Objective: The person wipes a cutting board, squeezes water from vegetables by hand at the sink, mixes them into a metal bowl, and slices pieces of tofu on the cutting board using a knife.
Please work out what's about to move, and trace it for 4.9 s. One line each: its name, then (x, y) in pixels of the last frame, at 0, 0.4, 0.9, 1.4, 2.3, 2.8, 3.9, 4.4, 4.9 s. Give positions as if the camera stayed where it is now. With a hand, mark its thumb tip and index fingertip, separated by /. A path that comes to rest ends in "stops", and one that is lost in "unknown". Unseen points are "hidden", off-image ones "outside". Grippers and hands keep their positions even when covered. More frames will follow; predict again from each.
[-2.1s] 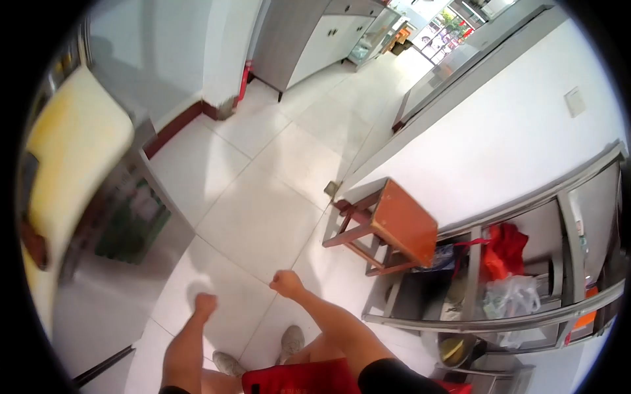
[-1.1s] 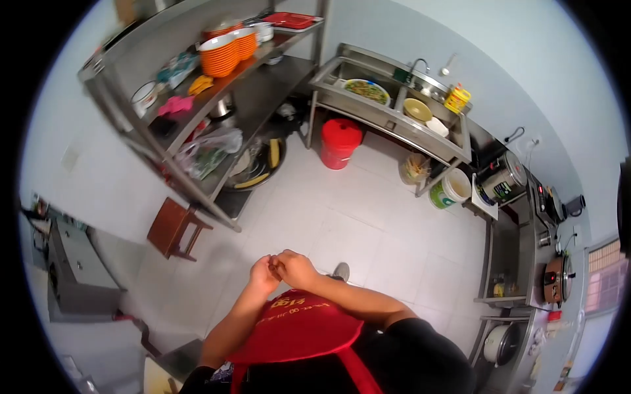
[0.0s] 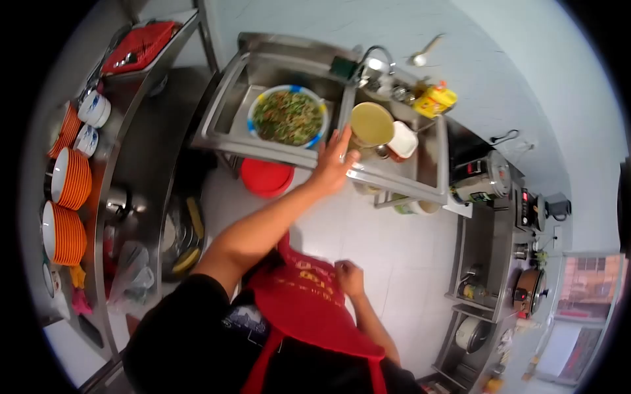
bunch of shredded green and orange vegetables: (288, 117) (288, 117) (286, 118) (289, 104) (289, 108) (288, 108) (287, 107) (287, 131) (289, 110)
left hand: (356, 154)/(347, 129) (280, 128)/(279, 119) (280, 129)/(276, 116) (285, 115)/(282, 107) (283, 111)/(278, 99) (277, 119)/(285, 97) (279, 122)/(283, 100) (277, 137)/(281, 124) (283, 118)/(282, 110)
right hand: (338, 266)/(338, 264) (308, 139)/(312, 131) (290, 129)/(293, 116) (291, 111)/(294, 102) (297, 111)/(297, 104) (298, 122)/(293, 100) (293, 121)/(289, 102) (294, 142)/(293, 130) (294, 113)/(292, 100)

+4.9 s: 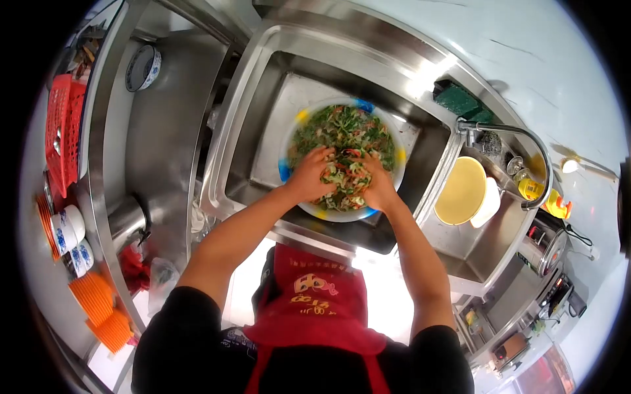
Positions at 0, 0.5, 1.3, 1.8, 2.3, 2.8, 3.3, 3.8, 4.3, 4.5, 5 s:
bunch of shredded green and orange vegetables: (344, 177) (338, 172) (342, 171) (339, 174) (327, 177) (335, 178) (347, 190) (348, 196) (342, 175) (340, 185) (349, 169)
left hand: (333, 188)/(333, 165) (322, 187)/(332, 155) (330, 188)/(336, 153) (343, 150)/(331, 146) (314, 158)/(339, 154) (325, 169)/(335, 155) (343, 191)/(339, 177) (345, 204)/(342, 205) (333, 154)/(347, 154) (329, 154)/(354, 161) (316, 143)/(347, 157)
right hand: (352, 189)/(353, 156) (346, 191)/(351, 154) (353, 187)/(362, 148) (340, 160)/(354, 153) (319, 195)/(341, 157) (326, 192)/(344, 161) (354, 194)/(360, 182) (359, 206)/(364, 197) (341, 161)/(344, 157) (349, 156)/(353, 150) (380, 135)/(347, 142)

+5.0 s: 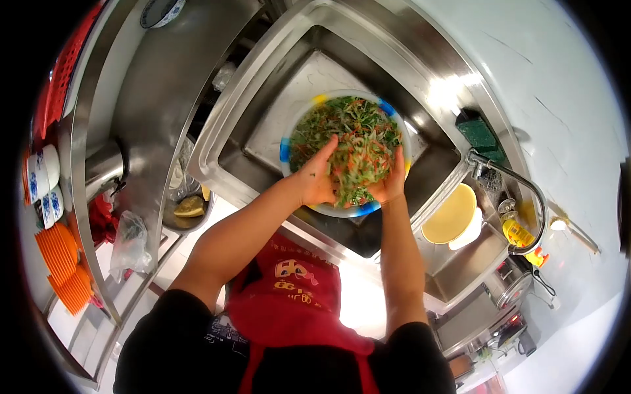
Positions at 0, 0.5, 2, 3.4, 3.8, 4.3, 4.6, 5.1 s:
bunch of shredded green and orange vegetables: (359, 169) (386, 194) (367, 177) (388, 242) (383, 239) (403, 312) (396, 291) (356, 183)
left hand: (334, 134)/(360, 156) (382, 193)/(394, 165) (366, 166)/(368, 172) (387, 245)/(389, 240) (379, 245)/(374, 242) (407, 317)/(379, 320) (396, 289)/(379, 288) (351, 146)/(370, 159)
right hand: (399, 145)/(364, 141) (386, 211)/(398, 179) (365, 177)/(367, 177) (374, 259)/(389, 250) (375, 259)/(391, 246) (384, 341)/(405, 327) (394, 291)/(406, 283) (395, 174)/(383, 163)

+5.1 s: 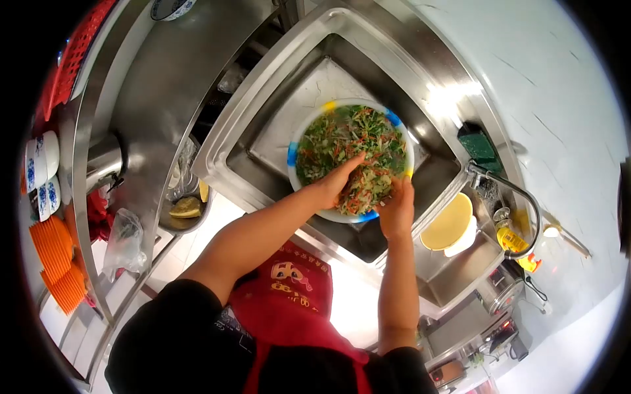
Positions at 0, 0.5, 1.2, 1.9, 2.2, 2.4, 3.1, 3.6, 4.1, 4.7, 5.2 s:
bunch of shredded green and orange vegetables: (366, 188) (382, 206) (406, 219) (191, 361) (171, 379) (176, 383) outside outside stops
left hand: (363, 152)/(379, 166) (388, 204)/(379, 175) (356, 204)/(362, 184) (180, 371)/(179, 366) (177, 389)/(171, 381) (182, 390)/(176, 386) outside outside outside stops
right hand: (405, 181)/(392, 170) (416, 189)/(392, 169) (439, 204)/(413, 195) (181, 393)/(168, 378) (162, 391)/(165, 389) (165, 389)/(171, 389) outside outside stops

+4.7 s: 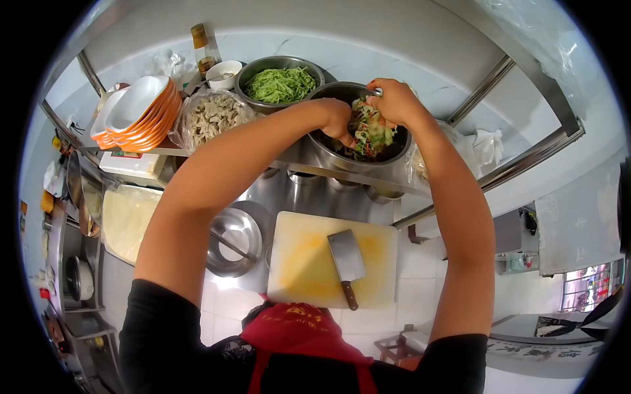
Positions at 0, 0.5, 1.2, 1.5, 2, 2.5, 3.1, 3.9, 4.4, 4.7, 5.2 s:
bunch of shredded green and orange vegetables: (371, 128) (366, 136) (365, 130) (364, 132) (366, 141) stops
left hand: (343, 143)/(338, 126) (334, 114)/(340, 103) (338, 117)/(343, 105) (341, 122)/(352, 111) (364, 122)/(344, 125) (374, 130)/(360, 111) (367, 134)/(383, 114) (376, 114)/(376, 112) (363, 137)/(362, 129) (361, 138)/(363, 129) (362, 131)/(366, 119)
right hand: (366, 100)/(373, 94) (374, 106)/(373, 102) (374, 114)/(376, 102) (376, 113)/(370, 95) (373, 109)/(368, 103) (396, 75)/(375, 93) (374, 102)/(373, 97) (374, 83)/(370, 104) (384, 90)/(387, 87) (384, 101)/(382, 90) (389, 105)/(380, 94)

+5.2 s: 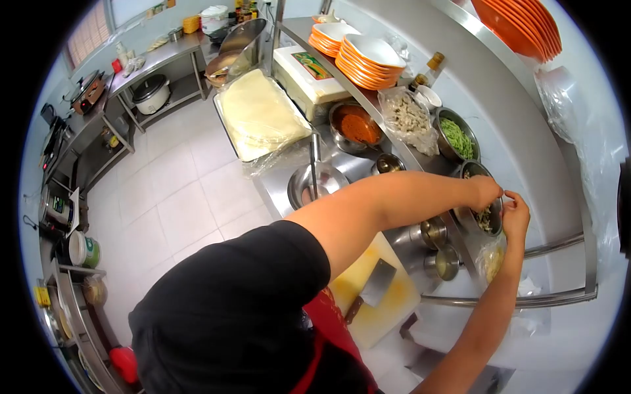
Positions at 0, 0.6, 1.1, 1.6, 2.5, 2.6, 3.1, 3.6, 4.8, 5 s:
left hand: (483, 205)/(489, 201) (493, 199)/(499, 186) (504, 179)/(506, 174) (476, 190)/(478, 186) (388, 205)/(397, 205) (348, 199)/(356, 198) (182, 218)/(181, 216) (166, 178)/(168, 177) (129, 123)/(130, 124) (128, 95)/(129, 97)
right hand: (507, 204)/(506, 194) (505, 200)/(506, 195) (516, 205)/(515, 204) (515, 197)/(519, 192) (481, 211)/(476, 211) (520, 209)/(519, 208) (513, 208)/(525, 209) (219, 176)/(222, 187) (177, 32)/(179, 32) (189, 15)/(191, 15)

